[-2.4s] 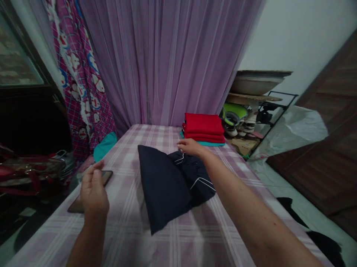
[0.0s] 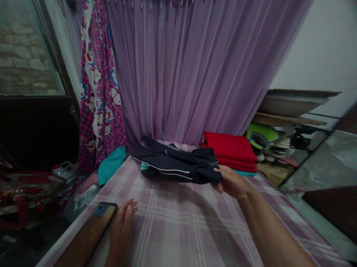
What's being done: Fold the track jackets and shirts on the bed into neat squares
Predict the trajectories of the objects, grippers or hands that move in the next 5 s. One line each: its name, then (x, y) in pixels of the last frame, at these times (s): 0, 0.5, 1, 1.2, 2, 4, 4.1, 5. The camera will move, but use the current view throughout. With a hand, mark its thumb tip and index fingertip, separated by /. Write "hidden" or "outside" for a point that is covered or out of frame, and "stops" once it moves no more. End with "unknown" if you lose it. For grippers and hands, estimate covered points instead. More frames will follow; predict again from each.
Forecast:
navy track jacket with teal panels: (176, 162) (172, 158) (170, 156) stops
red, navy and white track jacket: (230, 146) (230, 146) (230, 146) (230, 146) (223, 179) (243, 230) (274, 266) (176, 164)
left hand: (130, 205)/(133, 202) (123, 206)/(125, 199) (125, 205)/(126, 199) (129, 205)/(128, 200) (131, 205)/(130, 200) stops

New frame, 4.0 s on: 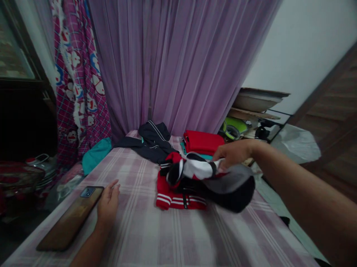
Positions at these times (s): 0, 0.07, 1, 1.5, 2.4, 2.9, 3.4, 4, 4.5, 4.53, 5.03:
red, navy and white track jacket: (195, 182) (202, 188) (141, 149) (130, 142) stops
red, navy and white track jacket: (204, 140) (204, 140) (204, 140) (204, 140) (205, 192) (215, 223) (182, 178) (157, 144) stops
red, navy and white track jacket: (201, 151) (201, 151) (201, 151) (201, 151) (201, 151) (201, 151) (201, 151) (201, 151) (201, 151) (200, 137) (204, 166)
right hand: (220, 168)/(219, 167) (235, 176)/(231, 176) unknown

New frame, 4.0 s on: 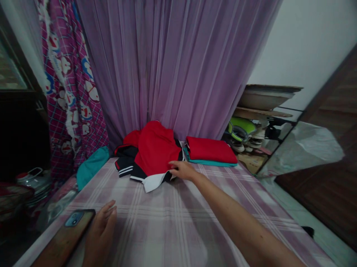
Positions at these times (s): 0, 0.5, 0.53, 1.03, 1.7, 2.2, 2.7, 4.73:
red, navy and white track jacket: (211, 150) (211, 150) (211, 150) (210, 196) (223, 235) (242, 230) hidden (154, 147)
teal jacket: (211, 163) (211, 163) (211, 163) (211, 163) (211, 163) (211, 163) (211, 163) (238, 190)
left hand: (115, 211)/(114, 204) (117, 211)/(115, 204) (117, 211)/(115, 204) (117, 210)/(115, 203) (117, 210)/(115, 202) (118, 210)/(118, 203) (117, 212)/(117, 205) (158, 179)/(159, 161)
right hand: (173, 169)/(170, 163) (203, 157)/(204, 153) (204, 156)/(204, 153) (199, 175)/(197, 170) (204, 181)/(203, 172) (221, 183)/(222, 181) unknown

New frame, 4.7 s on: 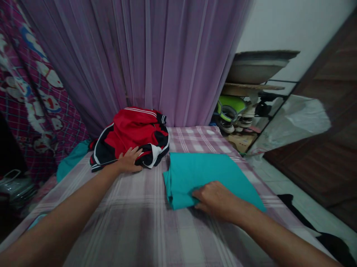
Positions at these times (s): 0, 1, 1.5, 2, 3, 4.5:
red, navy and white track jacket: (134, 137) (126, 136) stops
teal jacket: (209, 178) (238, 266) (220, 236) hidden (150, 169) (203, 171)
left hand: (139, 170)/(141, 151) (117, 219)/(118, 202) (119, 219)/(120, 203) (106, 215)/(110, 201) (109, 195)/(114, 189) (163, 157)/(162, 161)
right hand: (198, 198)/(197, 198) (207, 181)/(208, 176) (204, 186)/(201, 175) unknown

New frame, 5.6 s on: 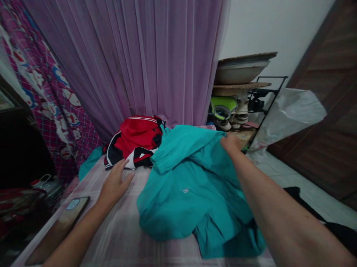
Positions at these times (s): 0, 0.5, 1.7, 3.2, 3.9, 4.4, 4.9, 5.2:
teal jacket: (198, 189) (192, 191) (192, 189) (187, 186) (150, 168) (148, 169) (174, 174) (176, 178)
left hand: (133, 173)/(129, 160) (169, 148)/(156, 136) (129, 171)/(126, 157) (140, 151)/(139, 150) (105, 182)/(103, 174) (120, 205)/(125, 189) (127, 208)/(133, 205) (129, 219)/(132, 218)
right hand: (219, 136)/(219, 139) (212, 174)/(221, 161) (231, 132)/(226, 122) (229, 140)/(223, 130) (170, 208)/(165, 193) (173, 204)/(173, 201) (241, 181)/(241, 188) (244, 189)/(237, 191)

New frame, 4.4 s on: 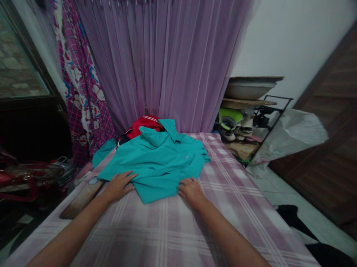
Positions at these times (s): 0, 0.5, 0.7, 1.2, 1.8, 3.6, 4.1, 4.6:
teal jacket: (159, 162) (181, 168) (183, 172) (180, 183) (172, 175) (182, 162) (176, 165) (175, 169)
left hand: (133, 187)/(137, 176) (140, 189)/(144, 189) (142, 196)/(143, 198) (149, 146)/(149, 143) (141, 125)/(137, 126) (134, 181)/(136, 178) (134, 197)/(139, 184) (136, 198)/(138, 188)
right hand: (178, 193)/(177, 191) (240, 181)/(239, 188) (241, 190)/(235, 192) (227, 173)/(225, 169) (206, 148)/(209, 145) (238, 176)/(232, 183) (212, 206)/(203, 187) (251, 190)/(252, 184)

